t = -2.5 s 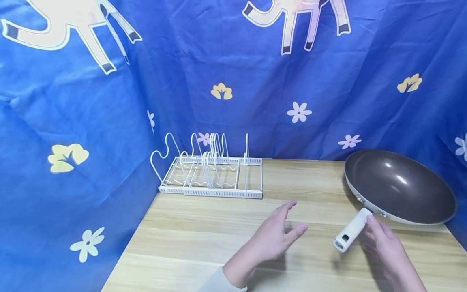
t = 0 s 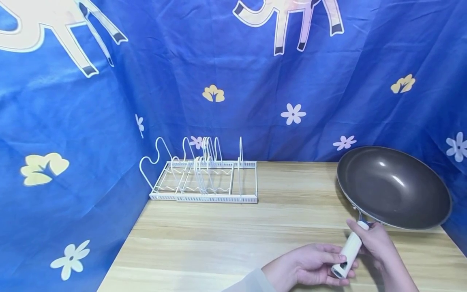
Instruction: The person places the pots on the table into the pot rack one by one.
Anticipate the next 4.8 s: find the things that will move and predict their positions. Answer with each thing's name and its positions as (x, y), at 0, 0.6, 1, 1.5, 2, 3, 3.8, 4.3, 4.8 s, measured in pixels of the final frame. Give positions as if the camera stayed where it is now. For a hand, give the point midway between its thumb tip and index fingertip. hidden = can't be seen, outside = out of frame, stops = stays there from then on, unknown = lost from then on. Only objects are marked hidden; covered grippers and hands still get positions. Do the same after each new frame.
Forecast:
white wok with dark interior: (393, 188) (394, 190) (396, 192) (396, 185) (386, 174) (342, 162) (309, 150) (290, 143) (271, 133)
left hand: (342, 260) (343, 261) (341, 262) (334, 262) (322, 263) (292, 263) (266, 264) (254, 265) (245, 267)
right hand: (342, 225) (345, 225) (343, 227) (339, 224) (329, 219) (296, 216) (269, 214) (254, 212) (239, 214)

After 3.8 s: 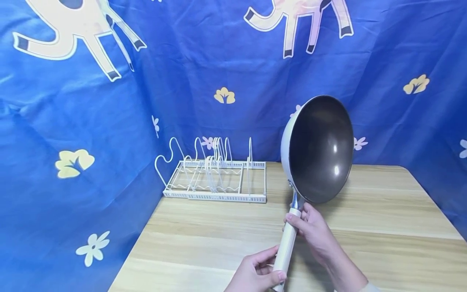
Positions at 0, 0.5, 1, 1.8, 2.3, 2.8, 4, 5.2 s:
white wok with dark interior: (317, 151) (298, 143) (279, 134) (252, 122) (228, 125) (230, 137) (234, 149) hidden
left hand: (273, 261) (262, 261) (253, 263) (243, 262) (240, 266) (239, 265) (242, 260) unknown
right hand: (277, 212) (262, 210) (247, 211) (228, 214) (216, 218) (217, 217) (224, 217) unknown

